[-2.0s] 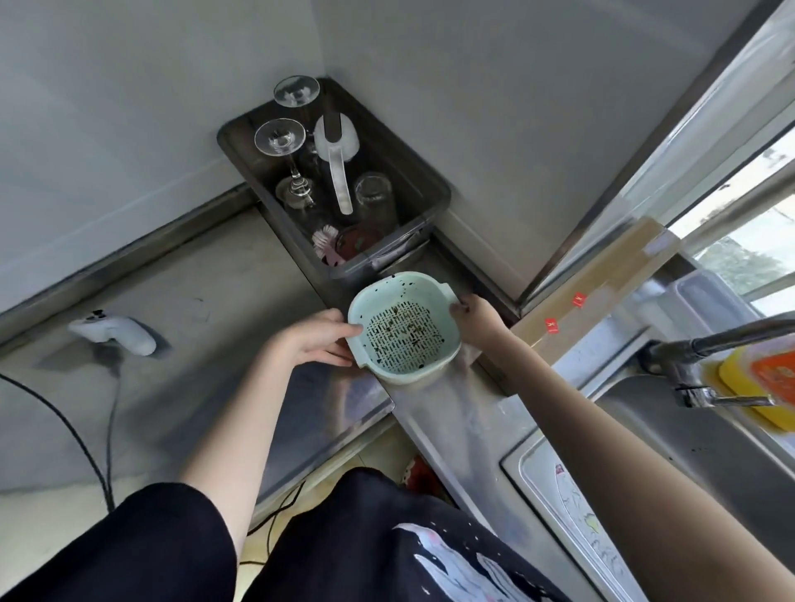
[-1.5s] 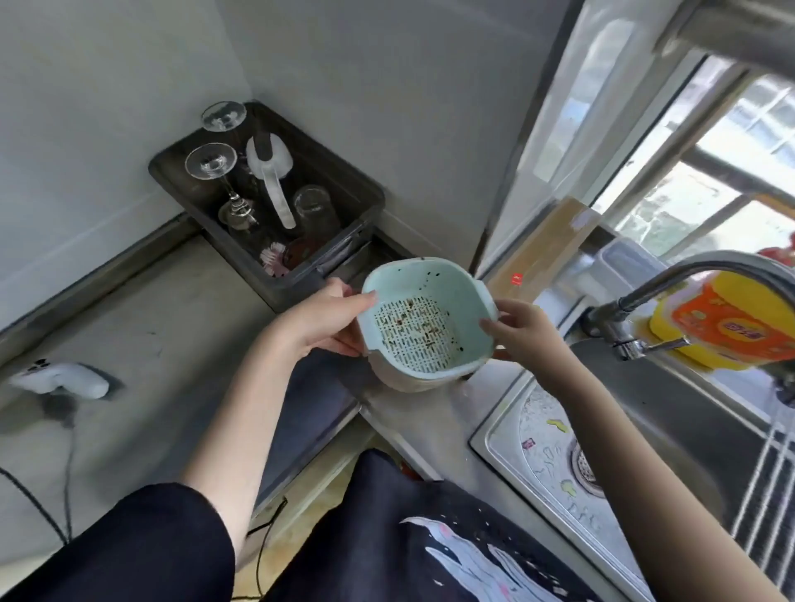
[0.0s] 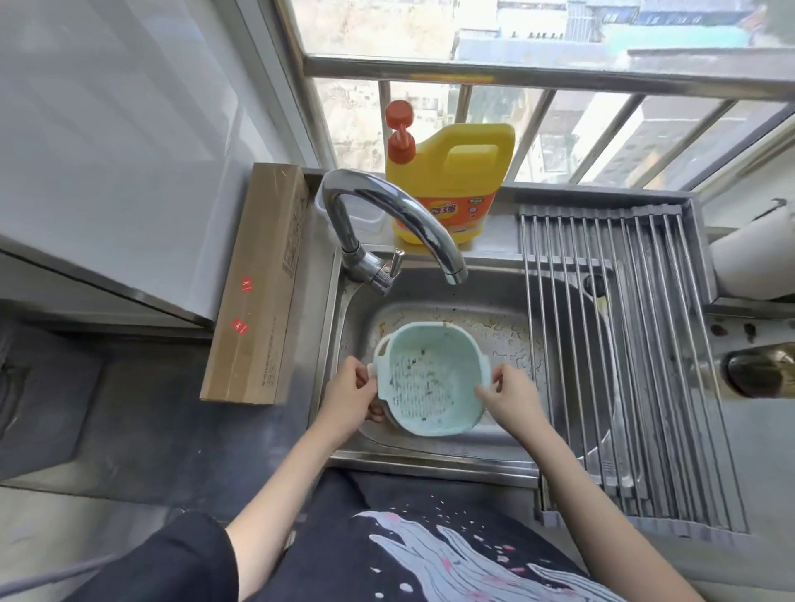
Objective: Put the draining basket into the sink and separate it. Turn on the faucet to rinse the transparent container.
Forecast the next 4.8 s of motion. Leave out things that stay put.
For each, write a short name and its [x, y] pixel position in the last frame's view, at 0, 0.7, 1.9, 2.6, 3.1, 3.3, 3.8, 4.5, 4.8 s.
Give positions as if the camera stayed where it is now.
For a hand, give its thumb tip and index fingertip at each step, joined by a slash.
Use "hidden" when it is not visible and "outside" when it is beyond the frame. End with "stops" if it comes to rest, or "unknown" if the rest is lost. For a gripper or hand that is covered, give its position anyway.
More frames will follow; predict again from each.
mint green draining basket: [432, 379] [490, 344] [512, 337] stops
cream draining basket: [384, 348] [394, 371] [422, 361] [533, 388] [541, 396] stops
transparent plastic container: hidden [362, 369] hidden [413, 362] [409, 363] [407, 361] [425, 361] [408, 371] [412, 344]
left hand: [379, 370]/[367, 380] [372, 364]/[361, 365] [389, 339]/[384, 340] [380, 364]/[382, 357] [380, 364]/[364, 345] [376, 372]/[369, 369] [394, 359]/[394, 364] [369, 427]/[382, 415] [372, 340]/[362, 356]
right hand: [481, 386]/[491, 386] [489, 366]/[508, 372] [453, 384]/[463, 377] [490, 383]/[477, 406] [495, 391]/[480, 386] [454, 388]/[455, 384] [453, 380]/[449, 383] [495, 384]/[481, 367] [533, 315]/[517, 296]

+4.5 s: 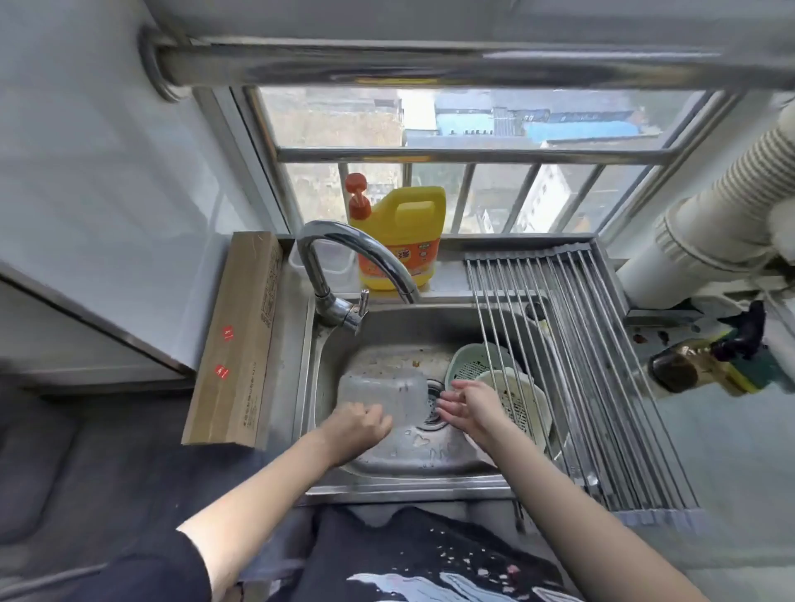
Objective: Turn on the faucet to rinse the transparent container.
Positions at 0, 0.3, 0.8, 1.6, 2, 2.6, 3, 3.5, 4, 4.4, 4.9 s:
transparent plastic container: [383, 400] [383, 367] [391, 304] [390, 266] [414, 307] [394, 407] [409, 382] [406, 374] [408, 368] [417, 366] [424, 360]
left hand: [350, 460]/[362, 443] [347, 368]/[339, 381] [340, 308]/[337, 310] [333, 269]/[341, 280] [363, 318]/[358, 331] [352, 410]/[339, 417] [365, 382]/[359, 392] [361, 381]/[348, 388] [362, 372]/[350, 380] [370, 366]/[357, 371] [382, 367]/[373, 379]
right hand: [461, 401]/[447, 388] [481, 331]/[467, 317] [422, 166]/[396, 153] [344, 185]/[349, 202] [381, 124]/[365, 127] [372, 303]/[354, 291] [368, 302]/[365, 304] [376, 304]/[376, 308] [385, 312]/[383, 313] [400, 308]/[389, 308] [452, 325]/[469, 340]

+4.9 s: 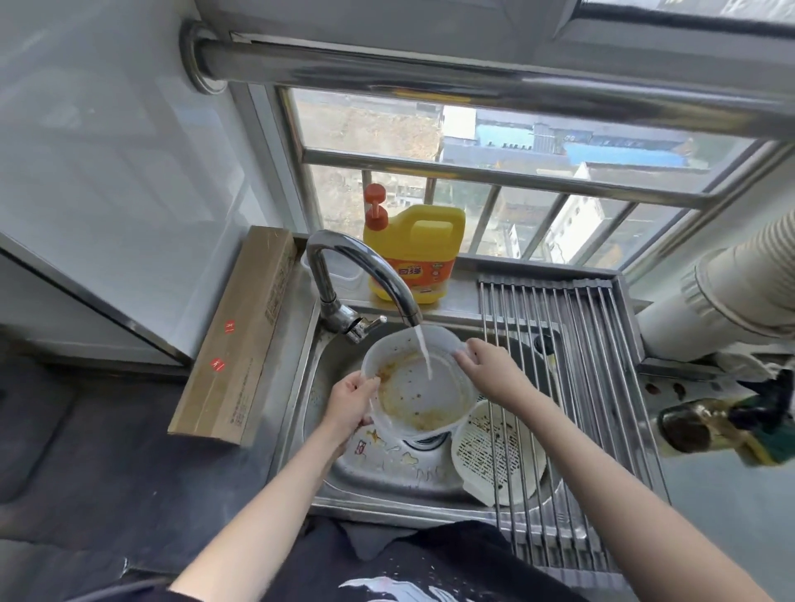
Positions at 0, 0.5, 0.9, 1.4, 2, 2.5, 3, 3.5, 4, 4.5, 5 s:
transparent plastic container: [420, 382] [420, 378] [421, 386] [423, 389] [417, 397] [433, 379] [435, 388] [436, 396] [429, 400] [423, 394] [425, 393]
left hand: [377, 383]/[365, 394] [365, 378]/[355, 395] [363, 384]/[365, 403] [351, 380]/[354, 406] [368, 375]/[362, 399] [389, 382]/[384, 379] [396, 391]/[386, 389] [391, 398]/[400, 383] [387, 398]/[399, 383] [380, 392]/[390, 379] [376, 396]/[383, 381]
right hand: [454, 350]/[469, 368] [466, 358]/[476, 377] [468, 373]/[473, 389] [471, 377]/[470, 390] [458, 376]/[463, 393] [454, 394]/[431, 363] [409, 411]/[397, 366] [428, 407]/[410, 375] [428, 407]/[409, 374] [434, 403]/[409, 366] [416, 405]/[402, 370]

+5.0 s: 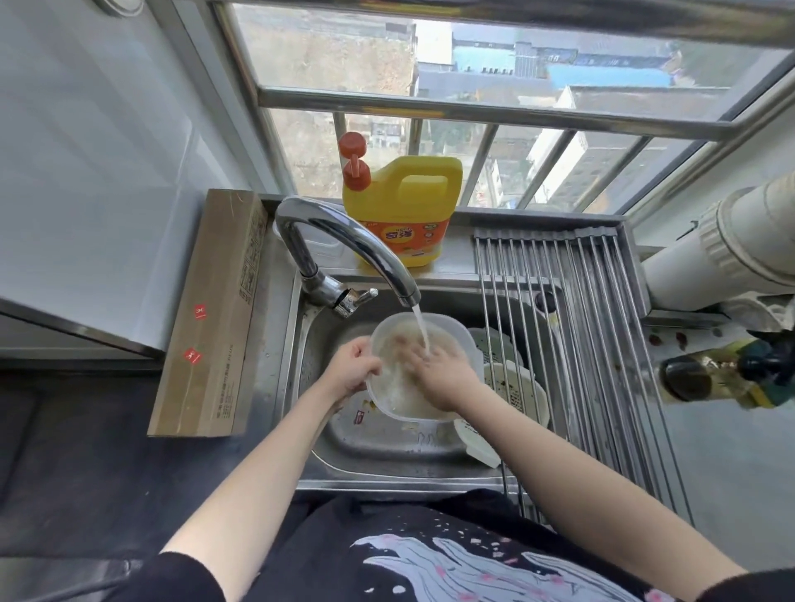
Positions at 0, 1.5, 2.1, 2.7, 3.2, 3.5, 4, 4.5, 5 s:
transparent plastic container: [424, 367] [422, 350] [420, 349] [422, 359] [420, 349] [421, 344] [443, 358] [451, 403] [419, 392]
left hand: [372, 374]/[378, 359] [375, 370]/[376, 354] [371, 361]/[366, 346] [375, 370]/[372, 355] [380, 374]/[372, 353] [383, 371]/[376, 353] [402, 394]/[405, 369] [399, 435]/[400, 436] [374, 392]/[361, 376]
right hand: [415, 378]/[397, 342] [413, 359]/[398, 341] [422, 384]/[384, 372] [431, 362]/[389, 350] [465, 344]/[450, 320] [465, 322]/[464, 314] [448, 312]/[452, 304] [480, 344]/[474, 336] [459, 398]/[461, 356]

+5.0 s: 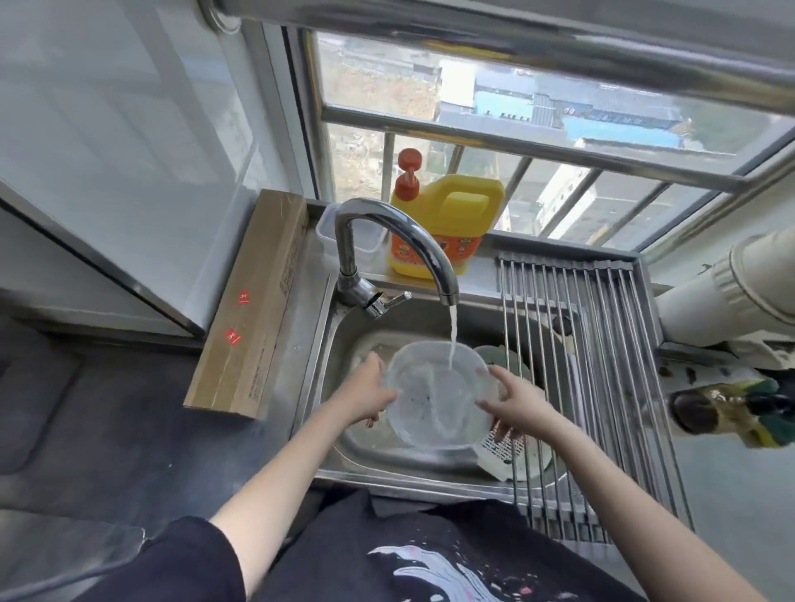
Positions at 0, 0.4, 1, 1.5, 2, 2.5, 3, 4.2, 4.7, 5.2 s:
transparent plastic container: [440, 395] [436, 355] [447, 347] [455, 351] [452, 353] [435, 351] [461, 340] [450, 327] [458, 307] [465, 349]
left hand: [397, 390]/[385, 374] [413, 355]/[403, 364] [411, 367]/[385, 393] [392, 332]/[405, 349] [402, 327]/[424, 339] [392, 337]/[410, 342] [412, 320]/[433, 323] [402, 305]/[423, 304] [402, 310]/[416, 308] [422, 312]/[437, 353]
right hand: [479, 403]/[482, 365] [500, 365]/[506, 331] [475, 366]/[457, 361] [513, 340]/[472, 337] [465, 365]/[460, 367] [469, 359]/[450, 354] [505, 333]/[498, 341] [470, 360]/[472, 356] [487, 323]/[482, 315] [450, 357]/[469, 362]

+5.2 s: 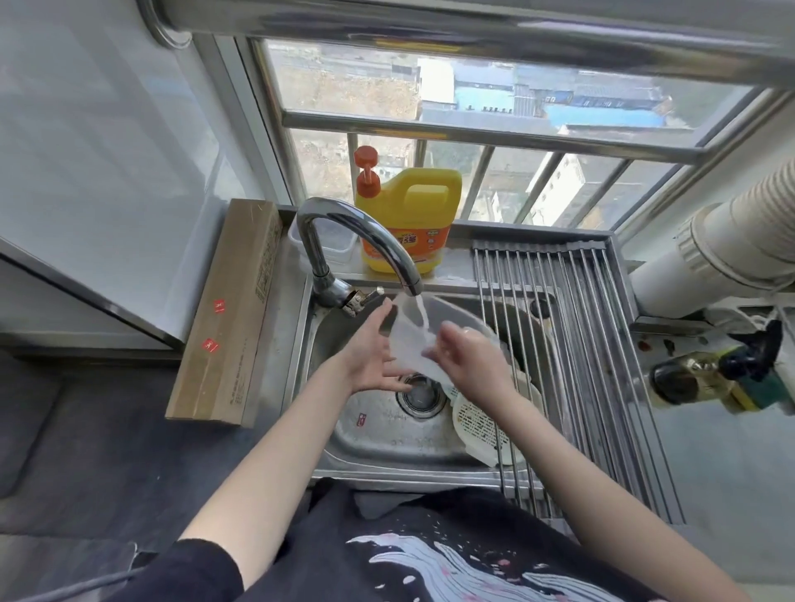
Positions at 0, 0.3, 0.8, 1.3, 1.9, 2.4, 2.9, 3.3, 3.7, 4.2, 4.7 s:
transparent plastic container: [437, 338] [411, 346] [426, 343] [433, 342] [416, 359] [414, 350] [404, 371] [393, 371] [410, 339] [426, 338] [425, 366]
left hand: [394, 306]/[414, 345] [380, 362]/[377, 363] [367, 362]/[362, 355] [346, 382]/[349, 377] [349, 396]/[355, 391] [355, 402]/[362, 398] [369, 373]/[359, 391] [355, 369]/[356, 370] [368, 346]/[365, 339] [394, 380]/[399, 377] [376, 375]/[385, 383]
right hand: [423, 347]/[442, 350] [407, 389]/[414, 376] [467, 340]/[470, 341] [468, 348]/[472, 351] [456, 352]/[462, 353] [449, 341]/[455, 347] [427, 347]/[432, 354] [417, 343]/[404, 327] [397, 384]/[408, 376] [440, 395]/[439, 392] [452, 376]/[455, 376]

